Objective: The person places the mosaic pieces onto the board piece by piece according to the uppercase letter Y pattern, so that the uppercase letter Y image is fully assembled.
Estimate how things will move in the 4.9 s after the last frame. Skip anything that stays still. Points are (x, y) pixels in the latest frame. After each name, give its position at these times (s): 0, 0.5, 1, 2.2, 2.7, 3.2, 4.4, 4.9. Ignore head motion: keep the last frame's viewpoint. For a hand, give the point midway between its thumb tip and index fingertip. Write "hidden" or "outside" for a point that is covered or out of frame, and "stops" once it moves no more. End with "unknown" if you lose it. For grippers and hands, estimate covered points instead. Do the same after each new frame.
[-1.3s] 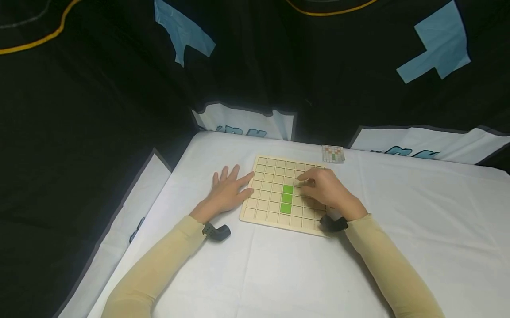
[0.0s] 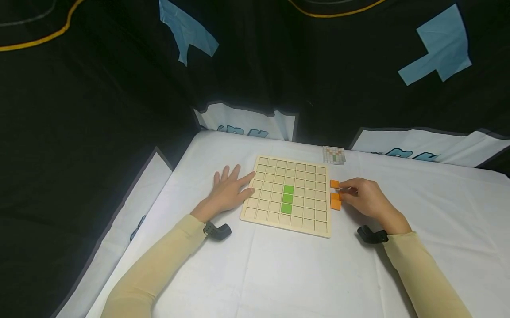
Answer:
orange square mosaic tile: (343, 193) (342, 194) (342, 194) (340, 194) (340, 193) (337, 191) (292, 179) (282, 178)
right hand: (329, 191) (329, 193) (329, 194) (328, 193) (328, 193) (325, 192) (280, 179) (271, 176)

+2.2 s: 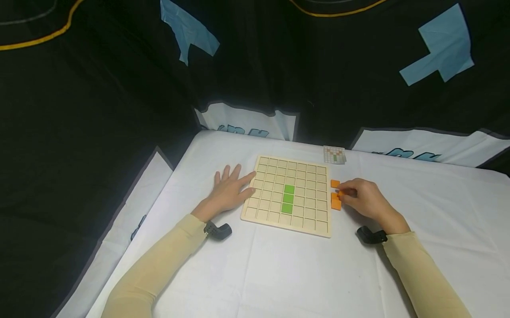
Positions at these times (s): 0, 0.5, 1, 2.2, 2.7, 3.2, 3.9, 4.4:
orange square mosaic tile: (341, 193) (340, 193) (338, 191) (293, 179) (283, 178) (279, 177) stops
right hand: (329, 193) (329, 193) (325, 191) (281, 179) (271, 176) stops

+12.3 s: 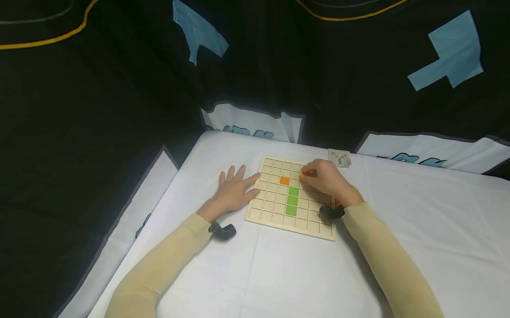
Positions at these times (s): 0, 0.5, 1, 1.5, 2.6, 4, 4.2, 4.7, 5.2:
orange square mosaic tile: (304, 176) (285, 170) (276, 170) stops
right hand: (292, 175) (275, 170) (267, 172) (265, 171) (266, 171) (319, 188) (322, 189) (331, 190) (329, 193)

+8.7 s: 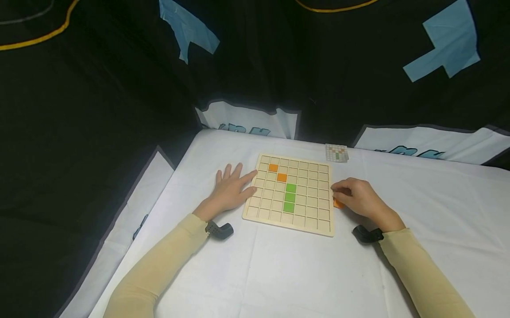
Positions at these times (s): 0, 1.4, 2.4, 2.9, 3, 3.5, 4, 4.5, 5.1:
orange square mosaic tile: (338, 203) (341, 200) (341, 196) (340, 197) (340, 197) (339, 190) (320, 183) (309, 180) (301, 180)
right hand: (324, 191) (328, 201) (329, 199) (330, 199) (330, 199) (325, 191) (309, 184) (297, 182) (290, 180)

